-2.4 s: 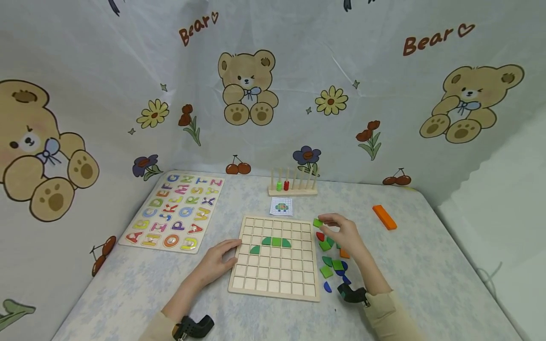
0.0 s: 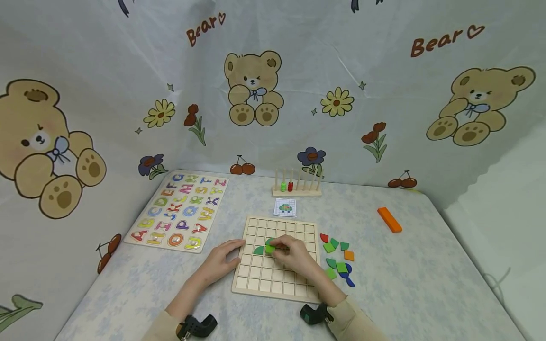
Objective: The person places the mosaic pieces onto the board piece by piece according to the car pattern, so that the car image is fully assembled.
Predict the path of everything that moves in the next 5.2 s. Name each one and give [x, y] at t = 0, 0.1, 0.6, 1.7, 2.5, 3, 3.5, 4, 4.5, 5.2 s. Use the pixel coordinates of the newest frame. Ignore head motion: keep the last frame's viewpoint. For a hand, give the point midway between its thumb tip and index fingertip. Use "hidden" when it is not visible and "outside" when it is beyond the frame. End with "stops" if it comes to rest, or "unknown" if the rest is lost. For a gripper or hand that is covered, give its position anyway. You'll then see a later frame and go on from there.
orange square tile: [349, 256] [349, 256] [349, 256] [349, 256] [349, 256] [349, 256] [349, 255] [349, 255] [348, 243] [314, 235]
right hand: [273, 250] [273, 250] [272, 252] [271, 248] [341, 223] [354, 243] [356, 255] [357, 256] [355, 244] [320, 237]

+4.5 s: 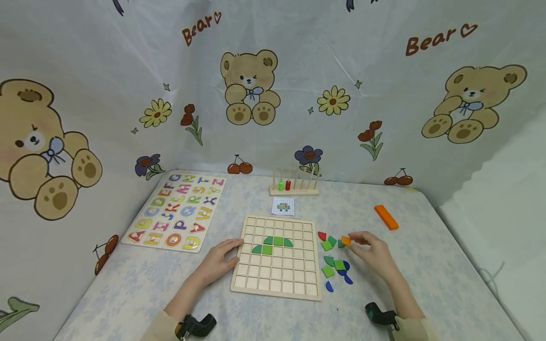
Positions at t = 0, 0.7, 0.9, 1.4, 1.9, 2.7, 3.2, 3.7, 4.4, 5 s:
orange square tile: [346, 241] [311, 233] [301, 235] [284, 238] [277, 242] [276, 250] stops
right hand: [353, 242] [317, 235] [307, 236] [290, 239] [282, 244] [280, 251] [280, 251] [281, 252] [279, 252] [310, 227]

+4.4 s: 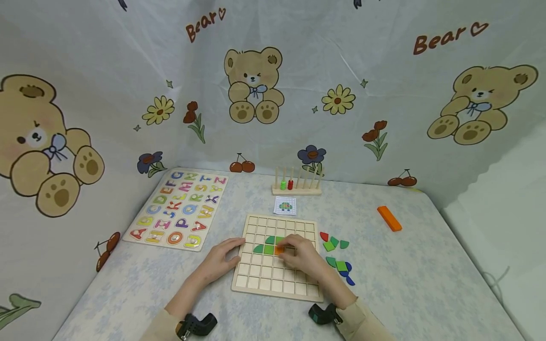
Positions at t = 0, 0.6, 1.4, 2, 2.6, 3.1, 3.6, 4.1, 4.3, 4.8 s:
right hand: [281, 252] [313, 228] [326, 229] [327, 236] [330, 231] [328, 233] [331, 233] [330, 233] stops

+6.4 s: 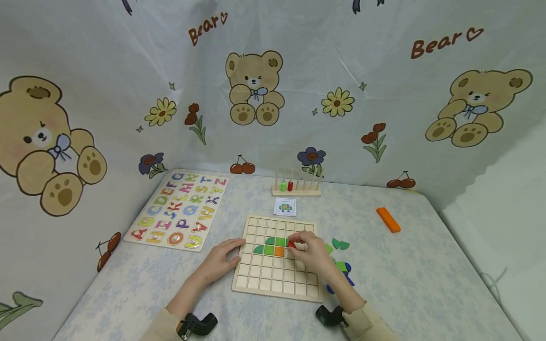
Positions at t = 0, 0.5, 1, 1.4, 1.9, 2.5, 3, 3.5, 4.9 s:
right hand: [292, 245] [289, 250] [288, 253] [287, 253] [288, 254] [287, 250] [307, 234] [339, 227] [348, 243]

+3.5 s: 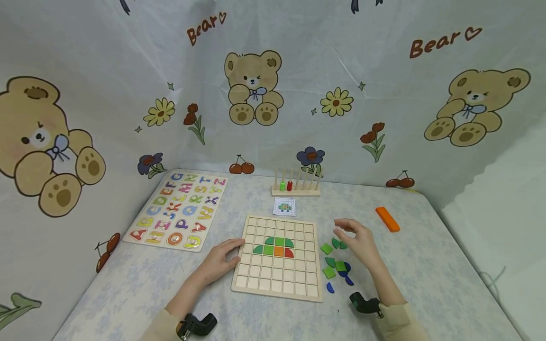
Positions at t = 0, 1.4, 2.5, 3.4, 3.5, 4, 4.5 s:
dark green quarter-circle tile: [343, 245] [345, 244] [346, 243] [344, 242] [344, 241] [345, 237] [329, 233]
right hand: [338, 227] [347, 243] [349, 243] [346, 241] [345, 240] [344, 236] [330, 232]

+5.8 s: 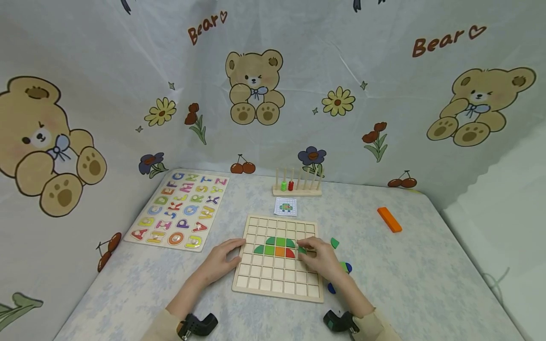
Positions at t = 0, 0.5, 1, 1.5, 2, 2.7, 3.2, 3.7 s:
right hand: [301, 250] [300, 253] [298, 255] [299, 255] [302, 247] [337, 232] [342, 238] [339, 242]

